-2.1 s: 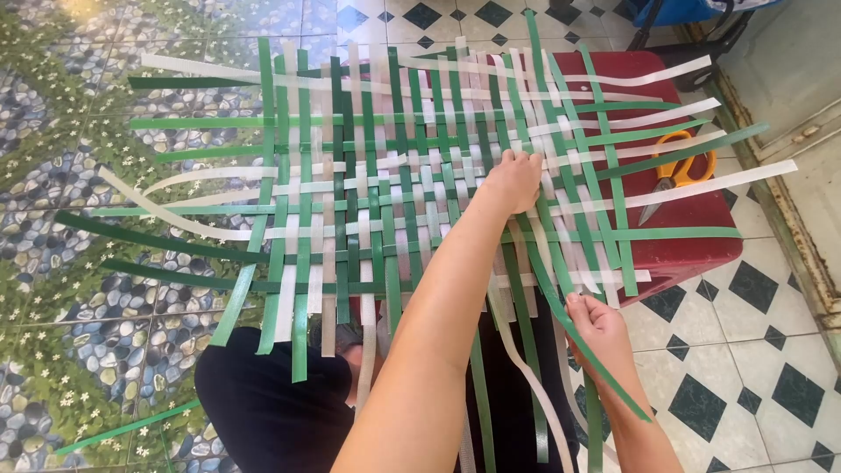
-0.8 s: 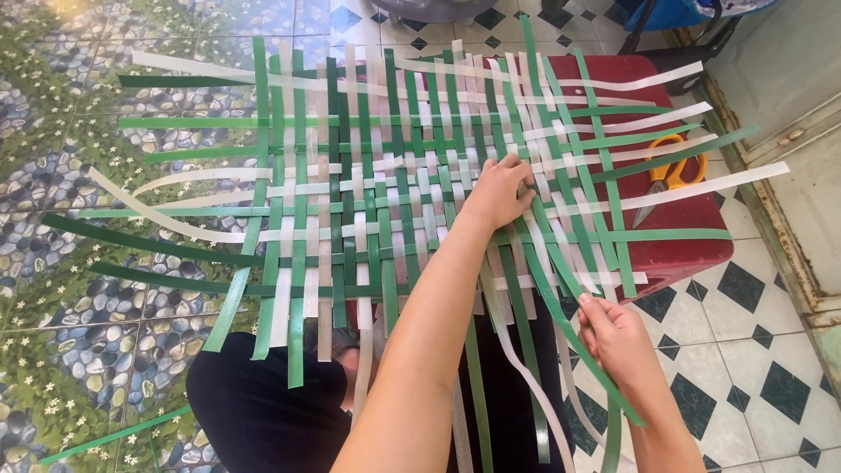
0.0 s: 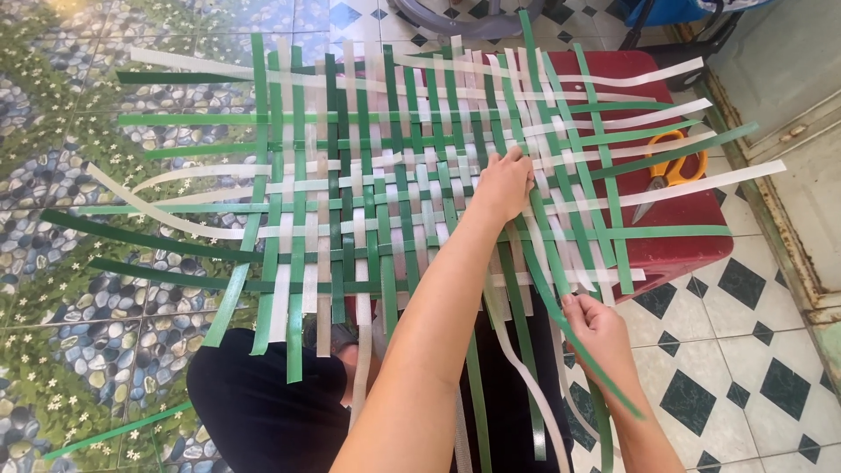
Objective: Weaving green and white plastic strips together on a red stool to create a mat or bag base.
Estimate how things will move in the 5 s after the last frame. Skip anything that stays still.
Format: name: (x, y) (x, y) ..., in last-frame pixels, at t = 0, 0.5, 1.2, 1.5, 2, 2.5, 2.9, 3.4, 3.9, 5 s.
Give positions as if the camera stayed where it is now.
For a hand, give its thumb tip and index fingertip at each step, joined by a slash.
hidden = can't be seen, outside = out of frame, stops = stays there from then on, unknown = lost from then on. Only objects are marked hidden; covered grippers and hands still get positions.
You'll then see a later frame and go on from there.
left hand: (525, 179)/(525, 182) (512, 189)/(525, 178) (517, 191)/(523, 185) (518, 191)/(521, 183) (538, 203)/(525, 177) (533, 193)/(525, 176) (533, 198)/(524, 178) (523, 195)/(525, 185) (535, 202)/(524, 194) (537, 204)/(520, 192)
right hand: (566, 295)/(570, 330) (573, 289)/(570, 317) (563, 296)/(559, 323) (564, 293)/(562, 322) (567, 299)/(564, 327) (570, 306)/(572, 343) (568, 299)/(551, 312) (565, 296)/(548, 310) (576, 291)/(554, 306) (581, 283)/(559, 297)

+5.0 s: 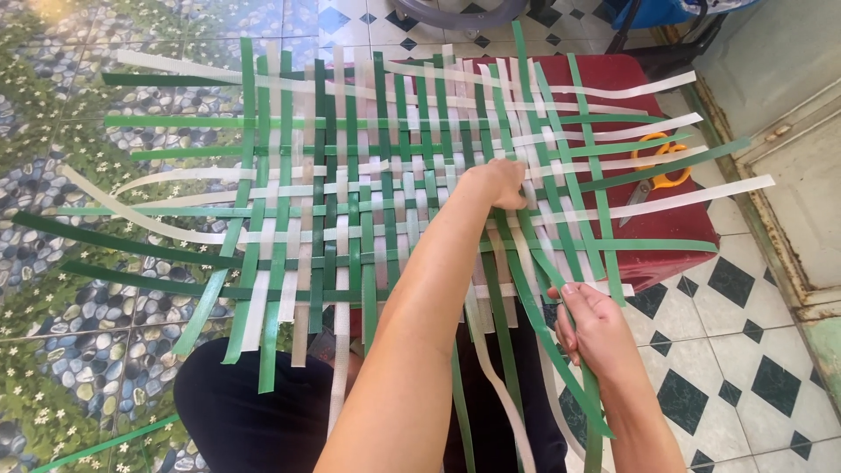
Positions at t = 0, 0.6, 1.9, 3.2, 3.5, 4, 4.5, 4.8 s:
long green plastic strip: (560, 285) (545, 300) (546, 303) (547, 309) (548, 308) (550, 300) stops
right hand: (569, 285)/(547, 300) (547, 304)/(529, 318) (548, 307)/(557, 343) (549, 318)/(538, 338) (549, 314)/(538, 334) (553, 302)/(537, 326) stops

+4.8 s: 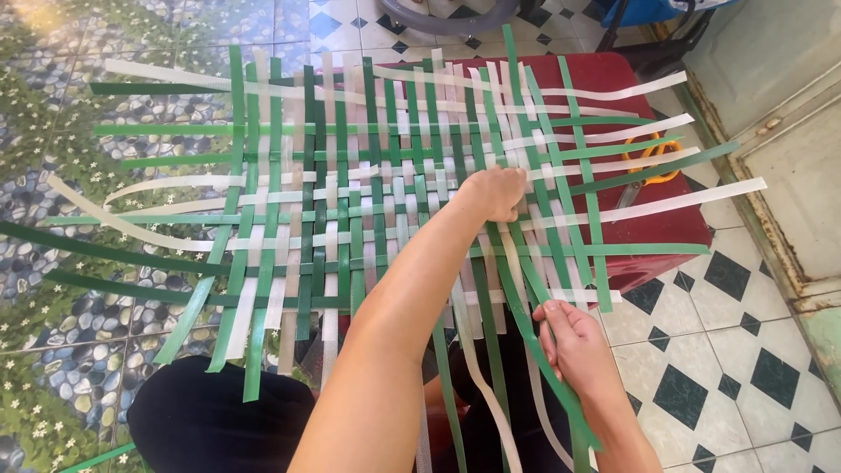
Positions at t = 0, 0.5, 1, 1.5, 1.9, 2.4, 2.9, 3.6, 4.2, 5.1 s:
long green plastic strip: (544, 300) (535, 308) (537, 304) (537, 306) (538, 307) (549, 315) (549, 316) (539, 311) (543, 310) (546, 294)
left hand: (513, 216)/(513, 192) (514, 212)/(512, 193) (512, 211)/(511, 192) (519, 205)/(514, 192) (527, 185)/(514, 189) (507, 175)/(508, 188) (498, 180)/(507, 186) (480, 184)/(500, 163) (494, 171)/(501, 160) (492, 169)/(503, 148)
right hand: (547, 302)/(532, 325) (536, 313)/(527, 337) (540, 307)/(530, 335) (540, 310)/(532, 339) (540, 311)/(534, 339) (561, 336)/(546, 359) (561, 338)/(547, 363) (542, 323)/(530, 335) (548, 316)/(537, 343) (556, 295)/(532, 315)

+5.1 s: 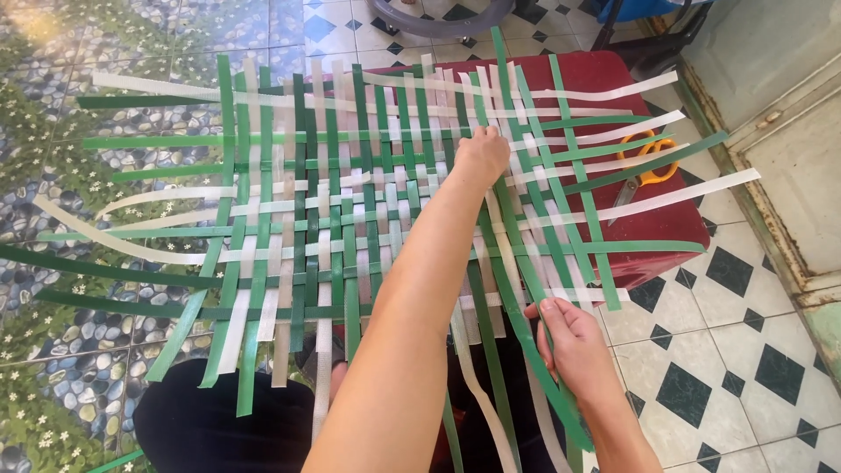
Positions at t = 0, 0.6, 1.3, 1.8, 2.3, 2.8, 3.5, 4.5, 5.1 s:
left hand: (483, 172)/(494, 151) (491, 177)/(496, 146) (484, 164)/(495, 163) (484, 164)/(488, 165) (479, 167)/(492, 152) (484, 163)/(492, 157) (480, 163)/(492, 155) (492, 170)/(490, 159) (498, 162)/(492, 159)
right hand: (546, 301)/(523, 321) (547, 298)/(525, 322) (539, 309)/(521, 329) (539, 309)/(529, 339) (544, 305)/(533, 330) (548, 294)/(539, 330) (539, 297)/(525, 326) (529, 303)/(547, 309) (497, 209)/(495, 203)

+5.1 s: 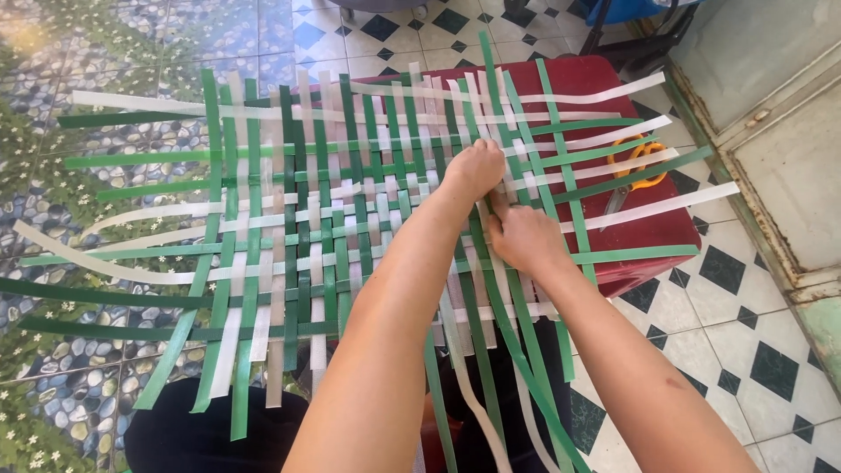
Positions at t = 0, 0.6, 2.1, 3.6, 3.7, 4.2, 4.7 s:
long green plastic strip: (520, 307) (522, 307) (526, 315) (544, 312) (542, 312) (535, 327) (532, 338)
left hand: (491, 167)/(486, 164) (487, 170)/(486, 164) (486, 185)/(486, 167) (488, 173)/(477, 153) (489, 173)/(478, 149) (489, 179)/(479, 152) (465, 165)/(480, 144)
right hand: (490, 217)/(488, 210) (489, 214)/(491, 211) (565, 338)/(564, 359) (551, 321)/(562, 368) (550, 319)/(560, 365) (540, 338)/(547, 385) (537, 349)/(529, 379)

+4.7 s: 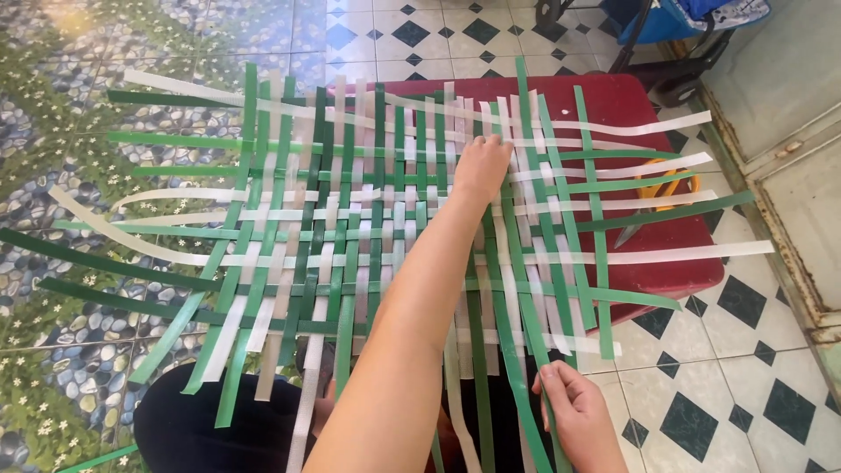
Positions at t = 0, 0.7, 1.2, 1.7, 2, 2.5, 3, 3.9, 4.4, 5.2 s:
long green plastic strip: (540, 355) (541, 355) (537, 355) (537, 355) (537, 355) (528, 345) (535, 355) (529, 321) (531, 348) (540, 344)
left hand: (486, 176)/(503, 157) (495, 160)/(500, 161) (501, 159)/(505, 159) (488, 166)/(498, 162) (496, 162)/(507, 147) (488, 170)/(511, 144) (505, 171)/(488, 153) (516, 165)/(500, 141) (515, 175)/(501, 148) (464, 256)/(445, 214)
right hand: (545, 367)/(535, 397) (548, 367)/(538, 401) (546, 371)/(534, 402) (547, 370)/(534, 403) (545, 370)/(532, 400) (535, 355)/(525, 382) (541, 375)/(530, 406) (532, 325)/(522, 354) (542, 376)/(532, 399) (546, 362)/(532, 369)

